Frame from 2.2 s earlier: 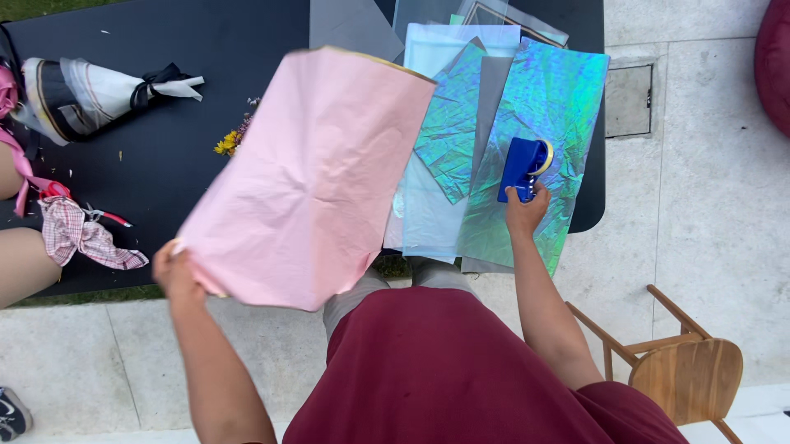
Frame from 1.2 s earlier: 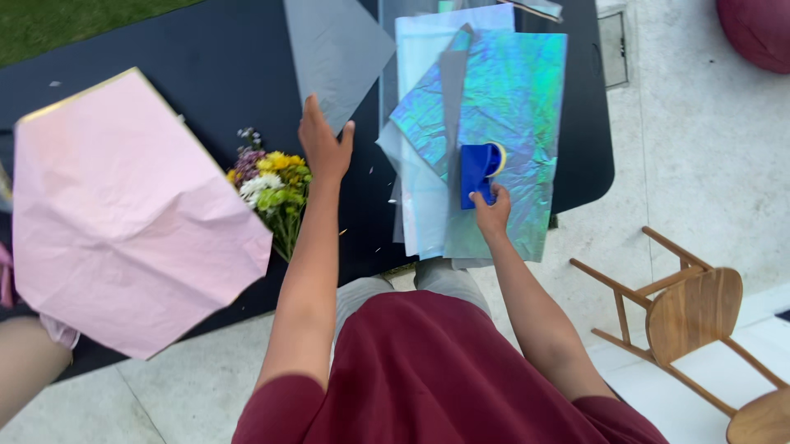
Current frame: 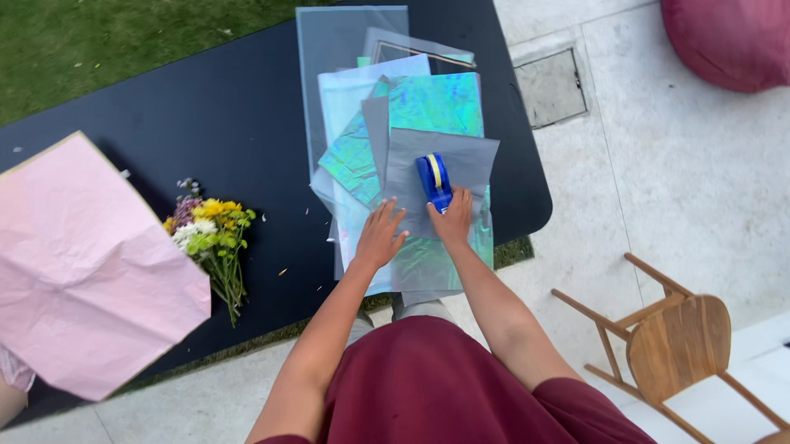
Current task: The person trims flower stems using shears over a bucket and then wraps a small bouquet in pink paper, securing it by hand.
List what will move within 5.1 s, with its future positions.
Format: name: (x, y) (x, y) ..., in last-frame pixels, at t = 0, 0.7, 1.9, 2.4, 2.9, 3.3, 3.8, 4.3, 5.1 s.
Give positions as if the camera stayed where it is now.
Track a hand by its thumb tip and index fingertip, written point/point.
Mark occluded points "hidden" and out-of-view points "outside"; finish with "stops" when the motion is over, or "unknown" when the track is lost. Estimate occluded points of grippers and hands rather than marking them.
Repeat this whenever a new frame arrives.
pink wrapping paper: (84, 271) (84, 271) (107, 261) (46, 282) (59, 301) (184, 239) (229, 227) (252, 227) (261, 238)
blue tape dispenser: (433, 180) (452, 173) stops
gray translucent wrapping sheet: (438, 183) (461, 170) stops
small flower bouquet: (214, 242) (214, 242) (195, 236) (189, 237) (219, 220) (242, 215) (281, 207) (249, 207) (81, 307)
left hand: (407, 233)/(404, 211) (115, 348)/(82, 349) (191, 294)/(183, 286) (59, 348)/(59, 350) (23, 386)/(25, 386) (83, 354)/(95, 350) (70, 328)/(69, 329) (129, 319)/(128, 317) (129, 342)/(131, 343)
right hand: (433, 203)/(454, 185) (308, 258)/(329, 239) (204, 288)/(230, 264) (202, 286)/(225, 268) (235, 267)/(244, 263) (261, 259)/(265, 263) (280, 254)/(283, 260) (253, 253)/(264, 242) (126, 338)/(139, 329)

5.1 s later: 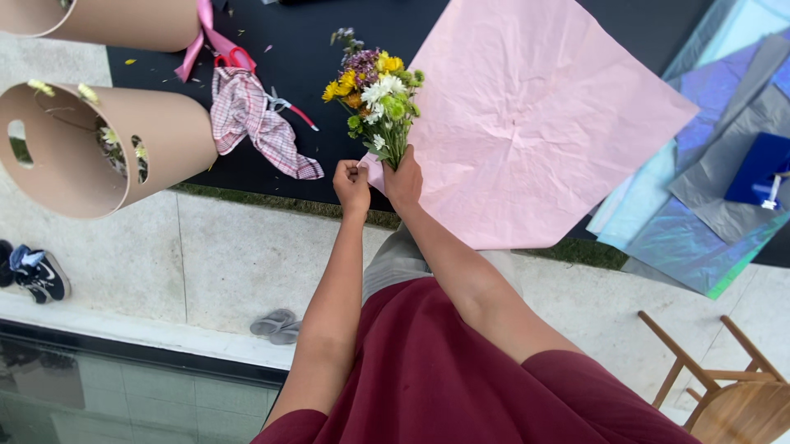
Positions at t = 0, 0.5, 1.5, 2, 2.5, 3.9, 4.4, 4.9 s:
pink wrapping paper: (518, 126) (507, 123) (521, 120) (517, 114) (520, 108) (484, 154) (497, 137) (532, 102)
left hand: (359, 163)/(359, 165) (342, 164)/(342, 167) (362, 164)/(362, 166) (361, 166)/(362, 167) (370, 165)/(371, 167) (404, 157)/(385, 154) (394, 163)/(391, 163) (402, 161)/(386, 156)
right hand: (383, 159)/(398, 157) (378, 161)/(391, 154) (380, 161)/(394, 155) (364, 168)/(401, 132) (378, 168)/(389, 156) (409, 159)/(408, 142) (401, 157)/(404, 151) (409, 159)/(408, 154)

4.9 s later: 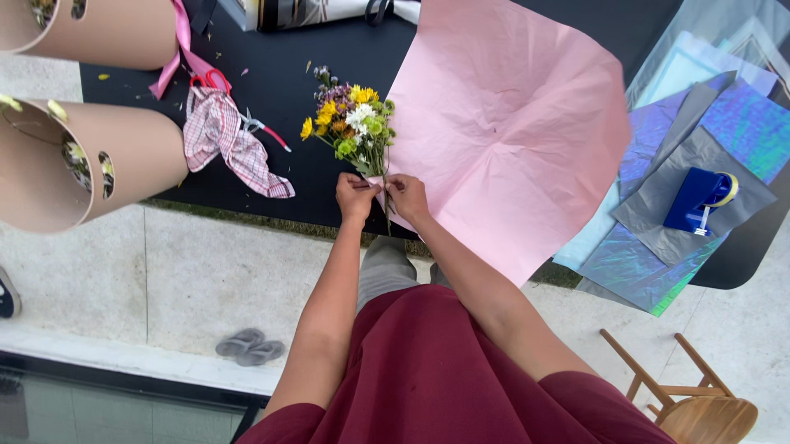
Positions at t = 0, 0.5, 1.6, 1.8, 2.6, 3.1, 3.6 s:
pink wrapping paper: (500, 136) (502, 131) (479, 106) (494, 119) (506, 126) (504, 122) (511, 118)
small flower bouquet: (355, 128) (359, 126) (395, 122) (401, 117) (407, 115) (430, 106) (448, 102)
left hand: (379, 185)/(363, 181) (385, 184)/(370, 177) (401, 180)/(383, 169) (407, 178)/(391, 166) (412, 176)/(392, 167) (413, 171)/(411, 167) (456, 174)/(426, 145)
right hand: (385, 184)/(384, 179) (393, 189)/(391, 182) (397, 190)/(402, 179) (409, 191)/(423, 172) (409, 187)/(415, 166) (408, 177)/(424, 159) (425, 181)/(436, 165)

